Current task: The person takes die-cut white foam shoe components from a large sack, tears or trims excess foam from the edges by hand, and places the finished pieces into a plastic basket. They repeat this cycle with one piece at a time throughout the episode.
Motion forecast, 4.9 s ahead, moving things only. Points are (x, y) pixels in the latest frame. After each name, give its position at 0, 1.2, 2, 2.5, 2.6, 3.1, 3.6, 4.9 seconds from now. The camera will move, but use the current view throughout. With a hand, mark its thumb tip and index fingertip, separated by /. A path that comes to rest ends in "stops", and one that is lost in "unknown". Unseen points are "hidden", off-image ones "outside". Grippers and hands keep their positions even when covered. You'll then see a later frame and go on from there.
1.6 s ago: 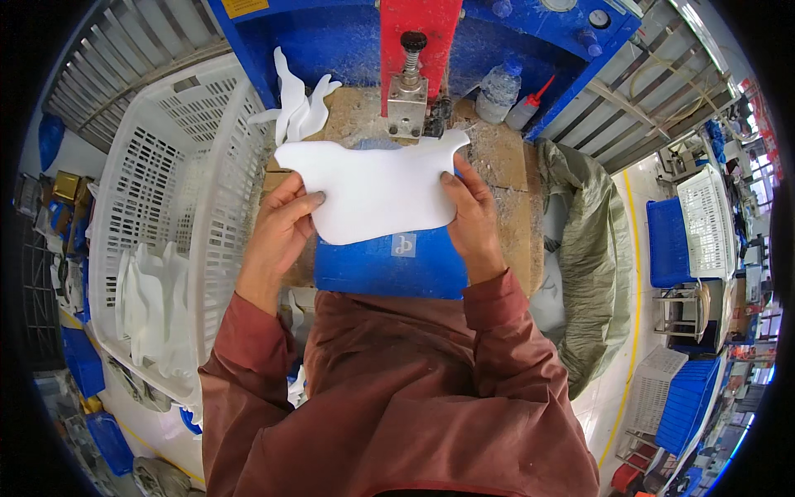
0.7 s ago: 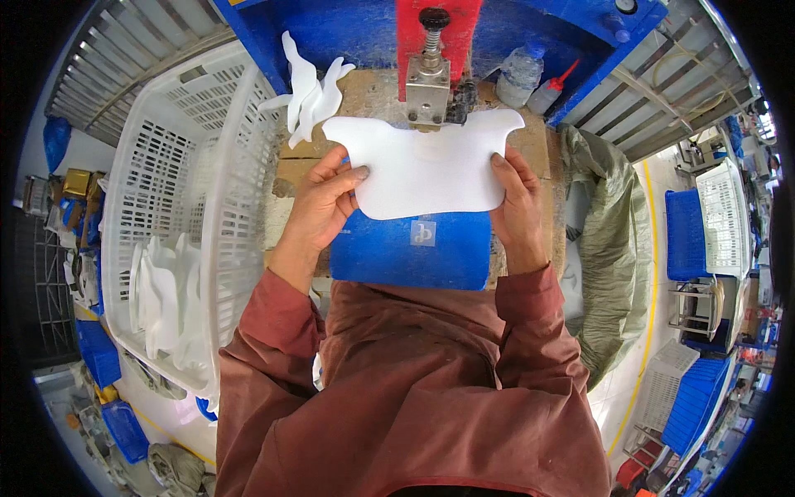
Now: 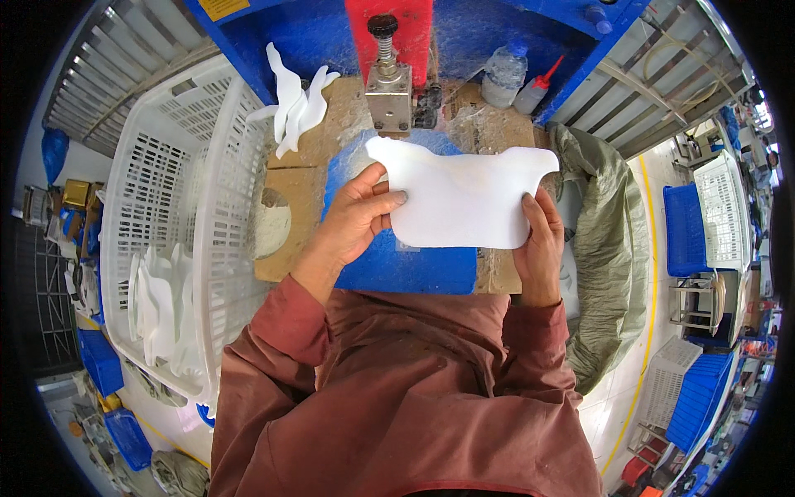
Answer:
wide white foam shoe panel: (462, 199) (407, 259) (407, 259) (407, 259) (407, 259) (383, 247) (386, 248) (419, 260)
narrow curved white foam strip: (287, 91) (287, 90) (346, 294) (403, 268) (402, 261) (397, 243) (399, 241) (417, 244)
left hand: (404, 196)/(410, 165) (288, 124)/(274, 118) (316, 291)/(331, 277) (352, 275)/(358, 262) (353, 271)/(354, 259) (352, 258)/(351, 246) (356, 255)/(352, 251) (377, 251)/(374, 244)
right hand: (527, 199)/(523, 182) (499, 265)/(501, 251) (374, 308)/(349, 278) (417, 300)/(395, 271) (415, 293)/(395, 267) (407, 269)/(391, 249) (402, 267)/(394, 251) (458, 223)/(458, 213)

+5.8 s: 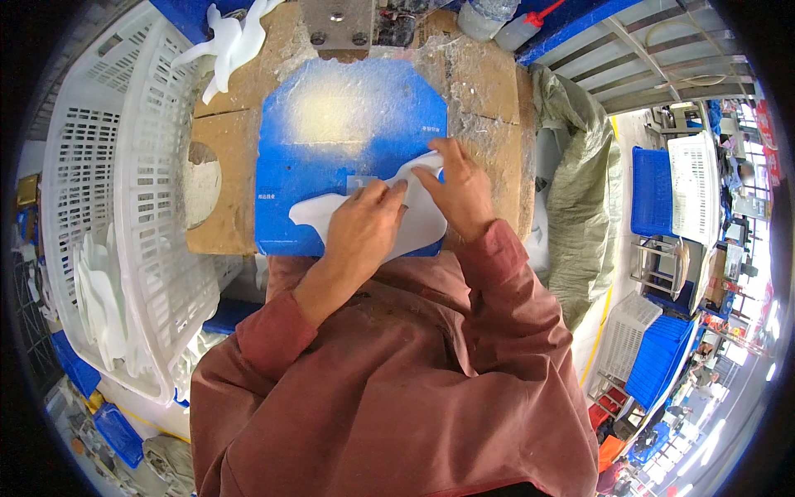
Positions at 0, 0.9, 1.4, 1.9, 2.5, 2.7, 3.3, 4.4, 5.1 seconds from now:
wide white foam shoe panel: (383, 224) (385, 216) (386, 219) (394, 215) (390, 255) (388, 257) (325, 284) hidden hidden
narrow curved white foam strip: (376, 196) (378, 195) (380, 195) (376, 189) (362, 206) (359, 210) (321, 255) hidden hidden
large green woven sack: (574, 193) (574, 193) (574, 193) (574, 193) (574, 193) (574, 193) (574, 193) (544, 230) (545, 227)
left hand: (397, 208)/(398, 186) (397, 215)/(400, 187) (393, 213)/(397, 189) (374, 198)/(376, 174) (352, 197)/(354, 166) (337, 218)/(332, 198) (251, 317)/(252, 294) (349, 298)/(364, 260) (421, 298)/(431, 272)
right hand: (424, 166)/(433, 145) (442, 159)/(445, 158) (436, 156)/(442, 156) (419, 142)/(418, 151) (388, 211)/(385, 195) (394, 220)/(388, 201) (455, 184)/(445, 147) (524, 278)/(518, 274) (589, 253)/(583, 249)

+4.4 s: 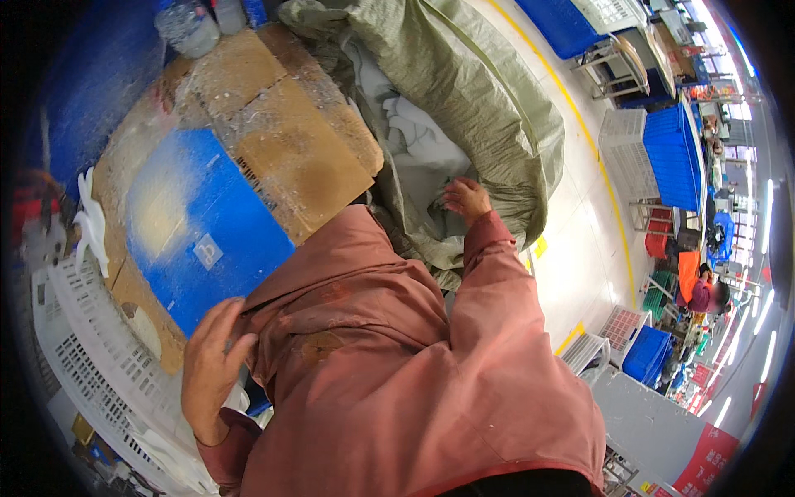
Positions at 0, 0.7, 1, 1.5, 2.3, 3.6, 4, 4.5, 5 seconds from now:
large green woven sack: (441, 124) (441, 118) (448, 121) (436, 118) (443, 134) (435, 103) stops
left hand: (245, 342)/(236, 306) (308, 298)/(304, 268) (320, 289)/(317, 260) (330, 282)/(328, 254) (348, 268)/(349, 245) (357, 274)/(358, 250) stops
right hand: (458, 181)/(453, 182) (502, 110)/(495, 110) (537, 48)/(551, 42) (495, 67)/(486, 70) (429, 281)/(427, 278) (402, 199)/(426, 184) (403, 194)/(420, 182) (414, 207)/(423, 191) (421, 190)/(433, 184)

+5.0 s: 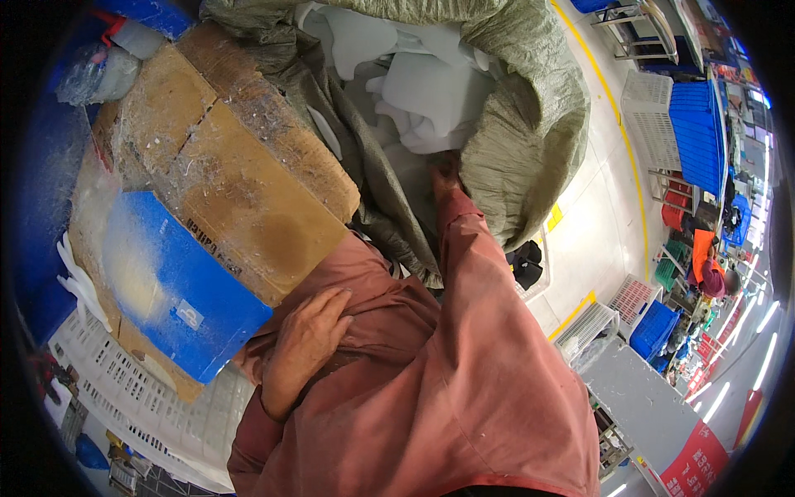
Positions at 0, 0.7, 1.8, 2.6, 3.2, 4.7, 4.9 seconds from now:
wide white foam shoe panel: hidden hidden (297, 339) (173, 360) (155, 394) (109, 327) (111, 342)
left hand: (348, 319)/(346, 292) (349, 319)/(347, 291) (317, 368)/(275, 321) (173, 379)/(156, 362) (148, 417)/(127, 396) (99, 356)/(96, 341) (101, 373)/(94, 355)
right hand: (425, 166)/(439, 157) (401, 181)/(399, 167) (313, 409)/(292, 398) (216, 341)/(209, 317) (116, 340)/(109, 320) (78, 245)/(79, 228) (78, 266)/(78, 254)

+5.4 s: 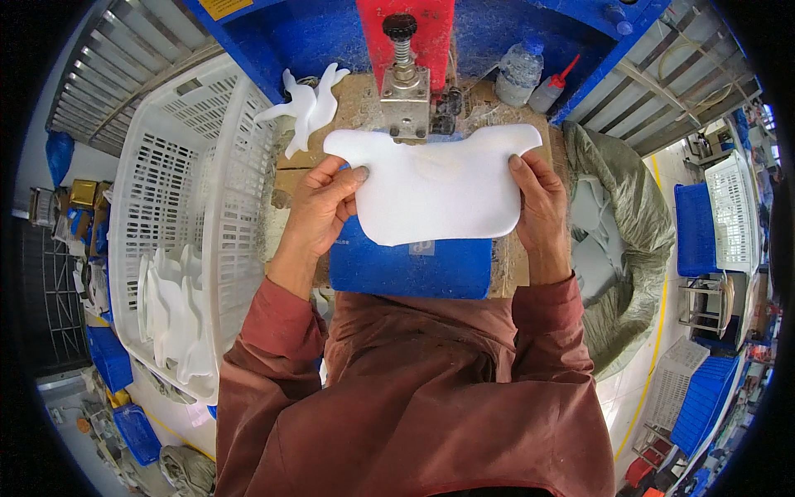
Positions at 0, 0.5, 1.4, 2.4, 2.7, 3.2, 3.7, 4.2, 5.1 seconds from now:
wide white foam shoe panel: (437, 190) (475, 208) (457, 271) (446, 273) stops
narrow curved white foam strip: (302, 101) (302, 101) (301, 101) (334, 229) (422, 322) (452, 269) (444, 247) (444, 247) (450, 251)
left hand: (361, 173)/(368, 159) (407, 185)/(414, 165) (312, 143)/(293, 132) (281, 273)/(281, 253) (354, 311)/(366, 295) (388, 259)/(390, 243) (385, 239)/(384, 225) (386, 235)/(384, 223) (402, 228)/(403, 217)
right hand: (516, 159)/(506, 152) (548, 189)/(540, 181) (512, 263)/(509, 266) (399, 318)/(372, 292) (430, 337)/(406, 303) (446, 299)/(430, 268) (439, 271)/(425, 245) (433, 271)/(426, 245) (432, 261)/(428, 244)

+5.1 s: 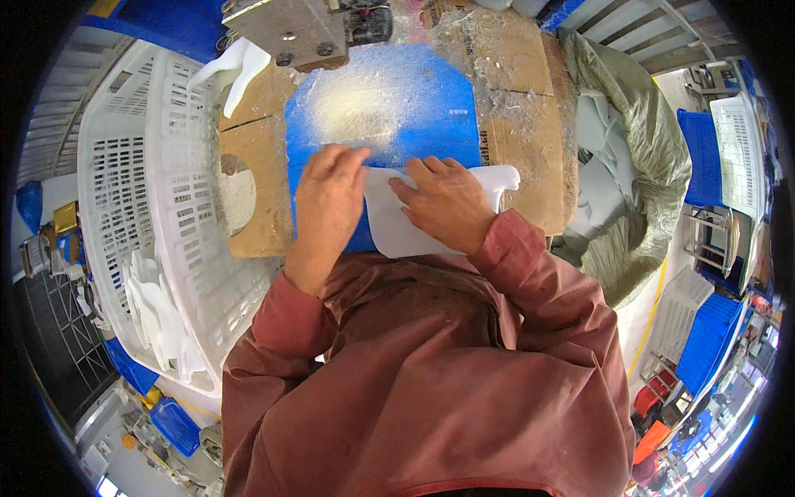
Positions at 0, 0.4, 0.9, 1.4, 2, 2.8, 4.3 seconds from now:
narrow curved white foam strip: (429, 193) (435, 200) (432, 193) (431, 193) (427, 190) (428, 189) (422, 175)
left hand: (368, 170)/(367, 157) (385, 176)/(385, 163) (390, 189)/(385, 173) (390, 190)/(386, 174) (466, 187)/(466, 168) (467, 181)/(460, 180) (432, 168)/(433, 142)
right hand: (410, 204)/(403, 184) (474, 213)/(470, 190) (486, 180)/(486, 170) (482, 177)/(481, 168) (488, 177)/(499, 165) (507, 175)/(511, 176) (466, 167)/(464, 155)

